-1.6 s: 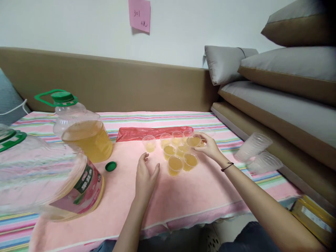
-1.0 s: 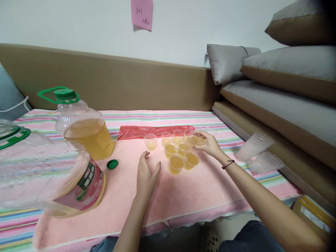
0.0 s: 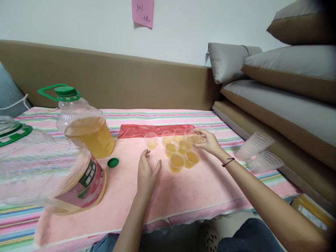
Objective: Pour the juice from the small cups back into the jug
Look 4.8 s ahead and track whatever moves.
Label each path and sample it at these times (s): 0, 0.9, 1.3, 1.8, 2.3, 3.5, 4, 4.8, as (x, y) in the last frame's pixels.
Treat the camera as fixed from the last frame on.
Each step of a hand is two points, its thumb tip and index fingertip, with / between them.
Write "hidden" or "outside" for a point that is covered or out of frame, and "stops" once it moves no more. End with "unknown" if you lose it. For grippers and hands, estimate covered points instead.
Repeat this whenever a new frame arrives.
small clear plastic cup: (196, 139) (186, 137) (184, 138) (182, 137) (183, 134) (171, 130) (187, 128) (275, 150)
right hand: (195, 143)/(193, 132) (185, 143)/(182, 130) (184, 144)/(179, 132) (184, 144)/(177, 132) (180, 140)/(180, 127) (171, 129)/(164, 129) (183, 132)/(189, 122) (275, 151)/(280, 147)

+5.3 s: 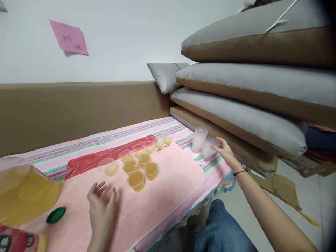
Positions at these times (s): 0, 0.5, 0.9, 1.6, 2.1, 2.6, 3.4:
small clear plastic cup: (109, 167) (109, 167) (109, 167) (110, 160) (115, 155) stops
left hand: (116, 187)/(99, 182) (116, 188)/(98, 182) (113, 176)/(97, 173) (114, 164)/(108, 153) (114, 163)/(117, 148) (114, 160)/(121, 146) (118, 159)/(116, 146)
right hand: (210, 144)/(216, 137) (210, 146)/(220, 136) (168, 167)/(173, 154) (165, 172)/(167, 163) stops

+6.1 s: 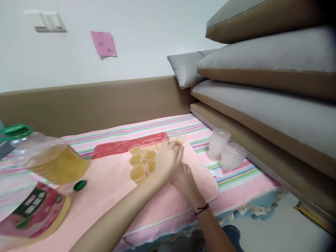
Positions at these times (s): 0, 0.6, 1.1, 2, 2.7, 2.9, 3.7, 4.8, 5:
small clear plastic cup: (181, 139) (181, 139) (181, 137) (120, 132) (123, 148) (127, 148) (131, 147) (143, 141) (146, 142)
left hand: (181, 148)/(183, 151) (169, 142)/(170, 132) (186, 136)/(180, 123) (122, 128)/(110, 116) (130, 154)/(124, 134) (132, 155)/(128, 135) (132, 154)/(130, 133) (145, 146)/(145, 127) (145, 148)/(149, 129)
right hand: (171, 170)/(176, 164) (175, 176)/(177, 164) stops

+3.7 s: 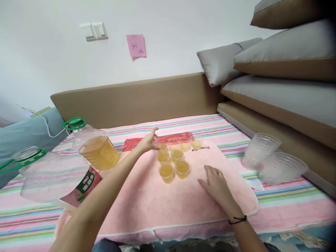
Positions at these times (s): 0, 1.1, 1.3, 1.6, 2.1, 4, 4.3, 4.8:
small clear plastic cup: (159, 142) (170, 138) (173, 139) (176, 137) (169, 134) (273, 141) hidden hidden
left hand: (160, 149)/(158, 129) (172, 143)/(173, 124) (172, 144)/(177, 125) (170, 141)/(181, 130) (174, 136)/(168, 120) (289, 149)/(279, 116) (189, 134)/(185, 125) (188, 146)/(185, 130)

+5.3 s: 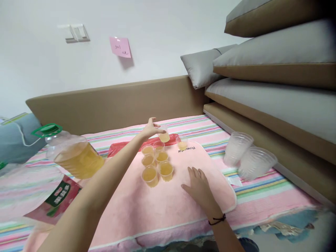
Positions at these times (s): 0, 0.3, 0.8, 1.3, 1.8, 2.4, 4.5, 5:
small clear plastic cup: (163, 135) (148, 133) (144, 141) (151, 143) (152, 143) (154, 141) (260, 155) hidden
left hand: (166, 131)/(157, 119) (151, 128)/(138, 118) (149, 143)/(141, 125) (153, 147)/(152, 128) (152, 146)/(155, 128) (154, 144)/(161, 129) (270, 163)/(266, 135) (210, 130)/(204, 119)

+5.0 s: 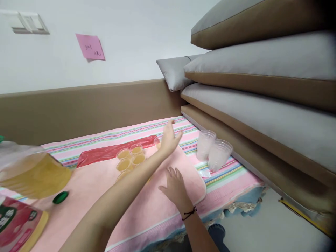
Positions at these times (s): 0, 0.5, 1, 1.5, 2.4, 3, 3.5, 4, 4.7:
small clear plastic cup: (159, 145) (161, 144) (153, 136) (132, 142) (120, 145) (126, 146) (128, 146) stops
left hand: (182, 131)/(176, 122) (166, 144)/(158, 134) (158, 133)/(146, 122) (137, 138)/(124, 125) (125, 145)/(114, 130) (127, 151)/(126, 131) (129, 150)/(129, 131) stops
right hand: (160, 185)/(164, 170) (164, 178)/(166, 165) (207, 152)/(219, 146) (205, 153)/(217, 146) (165, 182)/(170, 169) unknown

